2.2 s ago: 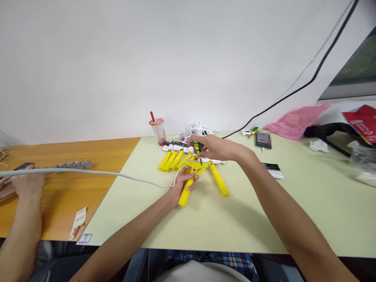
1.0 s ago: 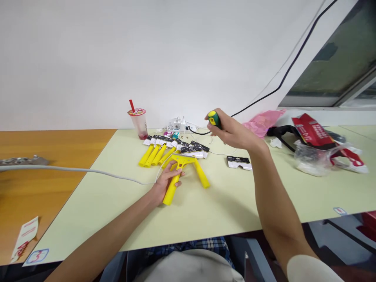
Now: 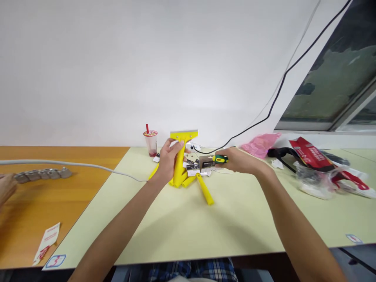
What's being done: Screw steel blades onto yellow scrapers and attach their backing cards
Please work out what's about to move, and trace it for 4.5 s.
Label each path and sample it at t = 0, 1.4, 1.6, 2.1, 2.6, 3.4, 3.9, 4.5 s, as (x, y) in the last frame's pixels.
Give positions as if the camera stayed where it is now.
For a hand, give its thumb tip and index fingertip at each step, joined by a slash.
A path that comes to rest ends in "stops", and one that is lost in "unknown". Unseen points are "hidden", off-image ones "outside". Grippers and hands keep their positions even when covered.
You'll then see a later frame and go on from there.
green and yellow screwdriver: (220, 159) (200, 148) (200, 148) (199, 148) (208, 142) (212, 141) (212, 140) (214, 139)
yellow scraper: (180, 155) (188, 138) (188, 145) (181, 156) (188, 157) (182, 155) (182, 149) (214, 181)
black and white backing card: (207, 162) (187, 144) (189, 143) (186, 139) (194, 139) (191, 139) (190, 135) (193, 166)
left hand: (186, 142)/(180, 141) (190, 127)/(185, 124) (194, 135)/(188, 135) (184, 147)/(191, 145) (188, 135)/(188, 127) (190, 147)/(190, 146) (189, 143)/(188, 137) (192, 145)/(188, 144)
right hand: (218, 166)/(221, 165) (206, 152)/(205, 151) (205, 152)/(201, 152) (202, 150)/(193, 147) (209, 147)/(205, 148) (203, 144)/(202, 143) (201, 143)/(202, 141) (200, 144)/(204, 146)

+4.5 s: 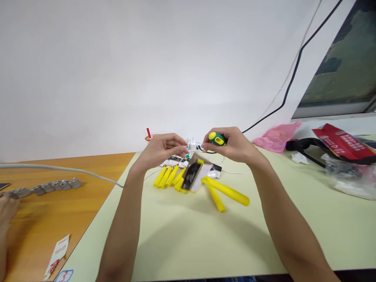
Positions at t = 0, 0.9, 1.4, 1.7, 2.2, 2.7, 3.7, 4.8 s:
green and yellow screwdriver: (217, 139) (222, 179) (241, 236) (262, 259) (272, 272) (274, 270) outside outside
yellow scraper: (220, 188) (228, 229) (223, 239) (235, 248) (253, 253) (253, 248) (238, 254) (231, 257)
black and white backing card: (196, 172) (210, 247) (202, 226) (215, 212) (250, 225) (249, 225) (223, 206) (211, 224)
left hand: (191, 148)/(188, 147) outside/(234, 257) (206, 253)/(210, 250) (192, 232)/(213, 234) (234, 244)/(214, 206) (238, 237)/(222, 240) (213, 211)/(201, 191) (214, 214)/(216, 197)
right hand: (201, 146)/(206, 148) (215, 189)/(220, 186) (239, 255)/(241, 243) (246, 269)/(258, 268) (248, 257)/(260, 258) (247, 250)/(257, 254) (239, 277)/(235, 260) outside/(224, 236)

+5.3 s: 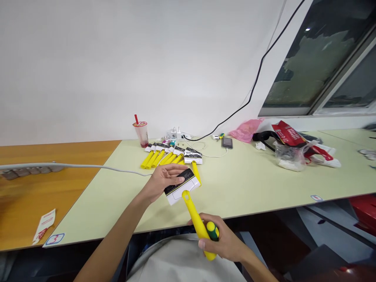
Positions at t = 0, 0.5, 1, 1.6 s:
green and yellow screwdriver: (213, 231) (210, 186) (217, 181) (218, 163)
yellow scraper: (193, 211) (200, 182) (205, 176) (202, 177)
black and white backing card: (182, 186) (194, 162) (203, 160) (203, 161)
left hand: (187, 180)/(188, 168) (198, 161)/(197, 157) (199, 149)/(197, 148) (180, 162)/(183, 161)
right hand: (196, 244)/(191, 226) (197, 182)/(196, 180) (202, 173)/(209, 179) (208, 165)/(214, 165)

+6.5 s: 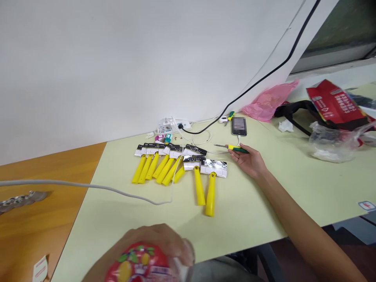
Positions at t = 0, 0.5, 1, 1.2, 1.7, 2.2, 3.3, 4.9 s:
green and yellow screwdriver: (236, 149) (236, 149) (238, 149) (237, 149) (220, 184) (213, 162) (217, 156) hidden
yellow scraper: (211, 191) (211, 191) (211, 191) (211, 191) (210, 189) (205, 173) (204, 165) (175, 191)
black and white backing card: (214, 168) (214, 168) (214, 168) (214, 168) (214, 167) (203, 153) (192, 151) (179, 170)
right hand: (238, 145)/(240, 144) (238, 146)/(241, 145) (238, 147)/(243, 146) (236, 147)/(239, 144) (209, 182)/(217, 187) (202, 167)/(209, 164) (198, 160)/(208, 159) unknown

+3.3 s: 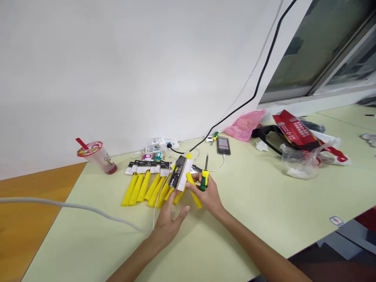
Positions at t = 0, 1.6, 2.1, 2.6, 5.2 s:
green and yellow screwdriver: (204, 179) hidden hidden (281, 202) (225, 223)
yellow scraper: (192, 188) (162, 221) (164, 224) (158, 238) (135, 244)
black and white backing card: (181, 173) (167, 194) (170, 196) (164, 202) (142, 206)
clear plastic bag: (301, 163) hidden hidden (258, 268) outside
left hand: (187, 206)/(182, 186) (162, 202)/(167, 207) (165, 199)/(169, 207) (159, 210)/(164, 217) (140, 216)/(141, 224)

